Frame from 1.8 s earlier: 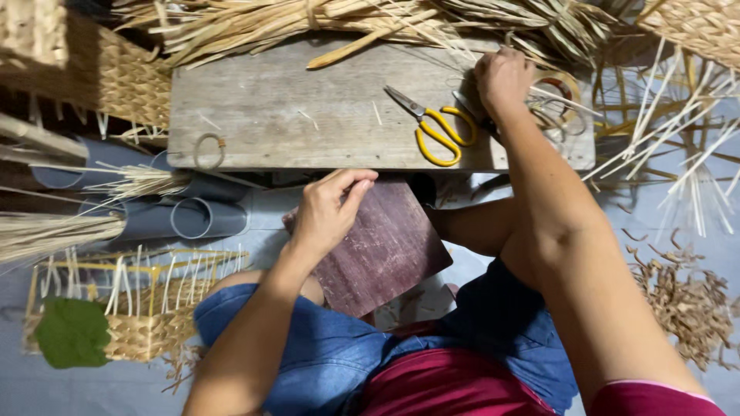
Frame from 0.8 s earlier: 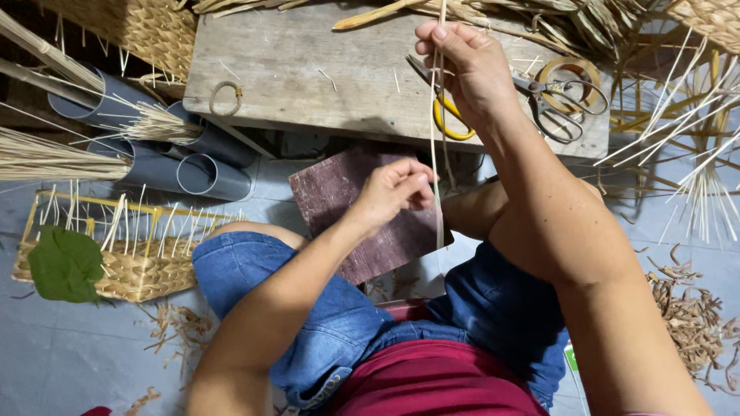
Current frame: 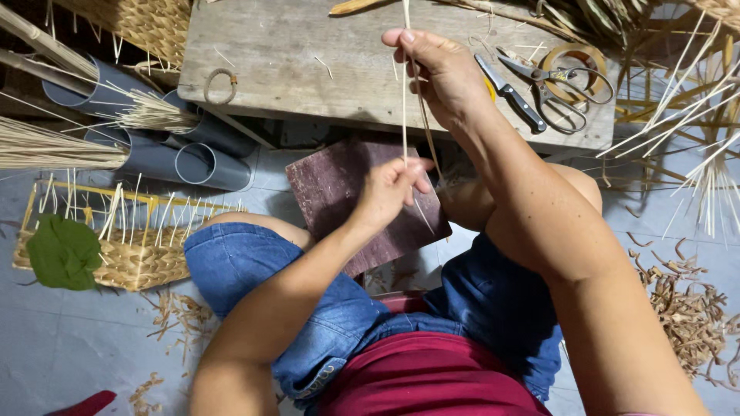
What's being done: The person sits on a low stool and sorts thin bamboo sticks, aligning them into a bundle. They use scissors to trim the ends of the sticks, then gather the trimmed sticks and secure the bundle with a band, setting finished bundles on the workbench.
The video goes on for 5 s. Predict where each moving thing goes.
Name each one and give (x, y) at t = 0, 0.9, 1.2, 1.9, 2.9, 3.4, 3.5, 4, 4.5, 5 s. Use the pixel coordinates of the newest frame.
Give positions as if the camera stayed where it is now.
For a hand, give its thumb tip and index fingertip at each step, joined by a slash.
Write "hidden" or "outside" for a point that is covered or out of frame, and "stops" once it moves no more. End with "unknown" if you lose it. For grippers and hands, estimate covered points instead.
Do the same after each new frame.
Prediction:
few thin bamboo sticks: (407, 98) (383, 133) (376, 138) (374, 134) (343, 133) (342, 133) (341, 135) (324, 134) (314, 145) (319, 147)
yellow-handled scissors: (487, 83) (487, 83) (487, 83) (487, 83) (487, 83) (487, 83) (487, 83) (487, 83) (487, 83) (445, 81)
left hand: (422, 164)/(432, 161) (386, 141)/(399, 146) (381, 145)/(388, 156) (373, 137)/(387, 147) (335, 115)/(349, 106) (323, 109)/(339, 92) (322, 108)/(337, 92) (307, 106)/(326, 94) (286, 96)/(309, 87) (309, 105)/(332, 109)
right hand: (406, 36)/(391, 39) (388, 74)/(385, 84) (369, 120)/(369, 130) (371, 127)/(376, 134) (371, 172)/(372, 172) (371, 183)/(376, 187) (369, 185)/(373, 189) (364, 214)/(362, 221) (392, 270)/(393, 277) (448, 111)/(446, 90)

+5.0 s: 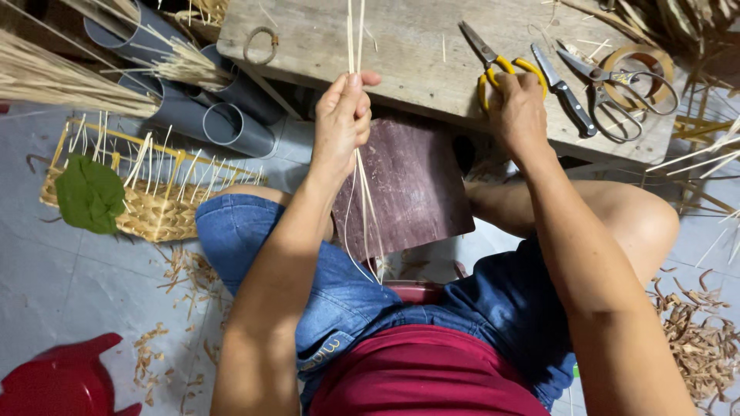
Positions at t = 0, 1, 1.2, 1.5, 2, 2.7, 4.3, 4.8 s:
few thin bamboo sticks: (356, 121) (442, 151) (468, 187) (473, 206) (390, 126) (379, 74) (456, 67) (449, 59)
yellow-handled scissors: (499, 67) (539, 193) (546, 223) (552, 255) (537, 141) (512, 61) stops
left hand: (353, 75)/(375, 82) (440, 153)/(445, 175) (462, 189)/(461, 211) (468, 208)/(465, 228) (399, 82)/(416, 94) (366, 40)/(401, 40) unknown
right hand: (493, 101)/(495, 79) (521, 212)/(527, 164) (526, 232)/(529, 193) (533, 261)/(532, 231) (527, 158)/(544, 123) (429, 136)/(399, 140) (466, 83)/(452, 96) (458, 76)/(442, 87)

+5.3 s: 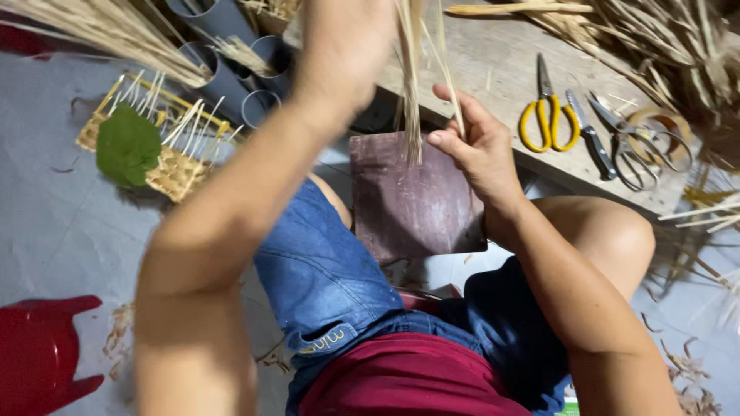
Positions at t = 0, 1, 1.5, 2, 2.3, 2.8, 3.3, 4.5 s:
few thin bamboo sticks: (453, 98) (493, 117) (497, 120) (501, 116) (494, 111) (532, 118) (501, 126) (539, 108)
bundle of bamboo sticks: (409, 64) (466, 136) (471, 144) (471, 140) (442, 109) (417, 113) (450, 142) (426, 136)
left hand: outside (447, 164)/(447, 159) (449, 179)/(449, 182) (448, 176)/(444, 170) (448, 142)/(455, 132) (437, 136)/(443, 141) (451, 155)/(454, 157) (426, 134)/(442, 120)
right hand: (429, 138)/(438, 89) (473, 118)/(459, 119) (486, 114)/(469, 116) (484, 116)/(468, 117) (486, 117)/(473, 105) (507, 108)/(494, 100) (474, 131)/(476, 132) (502, 110)/(509, 100)

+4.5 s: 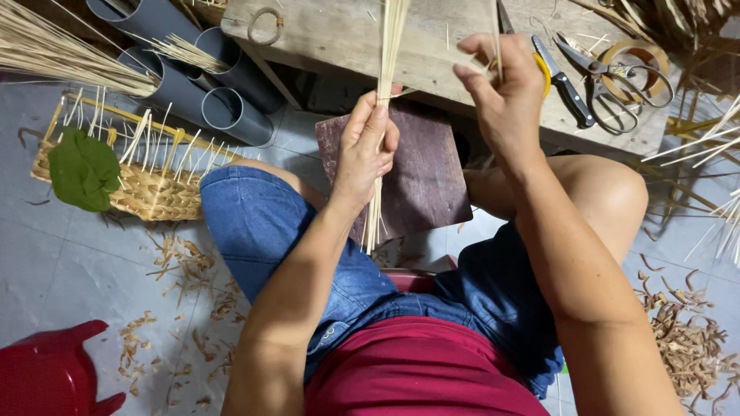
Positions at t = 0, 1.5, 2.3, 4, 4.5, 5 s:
few thin bamboo sticks: (497, 60) outside hidden hidden hidden hidden
bundle of bamboo sticks: (383, 110) (410, 41) (464, 35) (410, 91) (467, 74) (339, 69)
left hand: (382, 108)/(397, 90) (416, 103)/(412, 105) (414, 113)/(433, 86) (426, 125)/(427, 126) (436, 151)/(425, 146) (347, 102)/(360, 123)
right hand: (458, 68)/(463, 57) (436, 58)/(423, 61) (425, 88)/(420, 57) (463, 92)/outside (435, 72)/(410, 74) (588, 48)/(607, 40)

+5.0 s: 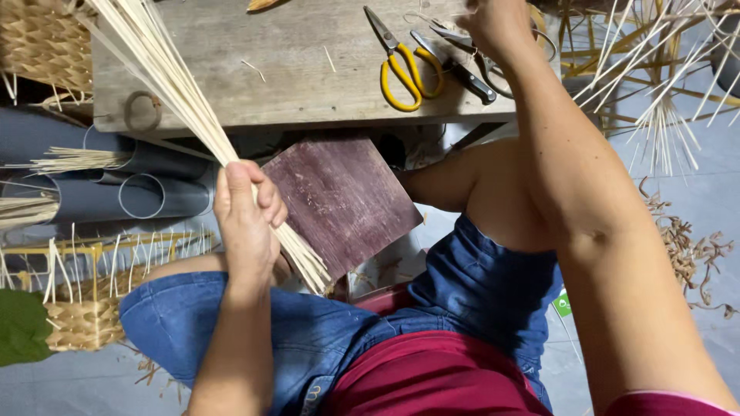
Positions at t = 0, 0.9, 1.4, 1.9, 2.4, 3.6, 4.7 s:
bundle of bamboo sticks: (214, 139) (280, 127) (352, 109) (333, 119) (338, 118) (314, 129) (312, 139)
thin tying strip: hidden hidden hidden (347, 137) (374, 148) (337, 141) (330, 141)
left hand: (236, 167)/(261, 180) (290, 155)/(311, 164) (335, 155)/(354, 149) (330, 144)/(333, 117) (333, 151)/(318, 114) (332, 137)/(330, 131) (327, 137)/(325, 129)
right hand: (462, 21)/(476, 8) (473, 24)/(473, 19) (377, 89)/(377, 81) (346, 139)/(344, 141) (347, 127)/(341, 140) (346, 142)/(350, 135) (339, 132)/(342, 133)

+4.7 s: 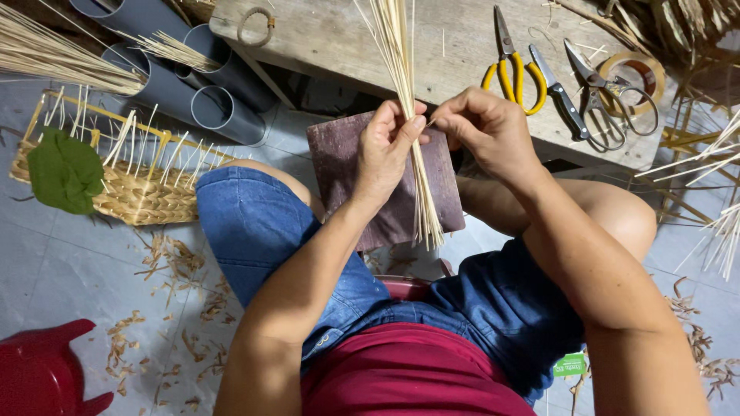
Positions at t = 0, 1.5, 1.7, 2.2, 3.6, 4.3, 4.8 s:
bundle of bamboo sticks: (408, 116) (428, 117) (431, 121) (427, 123) hidden (189, 27) hidden
left hand: (423, 119)/(423, 111) (434, 133)/(439, 113) (436, 135)/(439, 104) (436, 133)/(435, 115) unknown
right hand: (441, 118)/(442, 120) (443, 117)/(445, 123) (443, 113)/(449, 120) (439, 120)/(449, 127) (403, 173)/(397, 163) (401, 171)/(396, 160) (404, 159)/(399, 146)

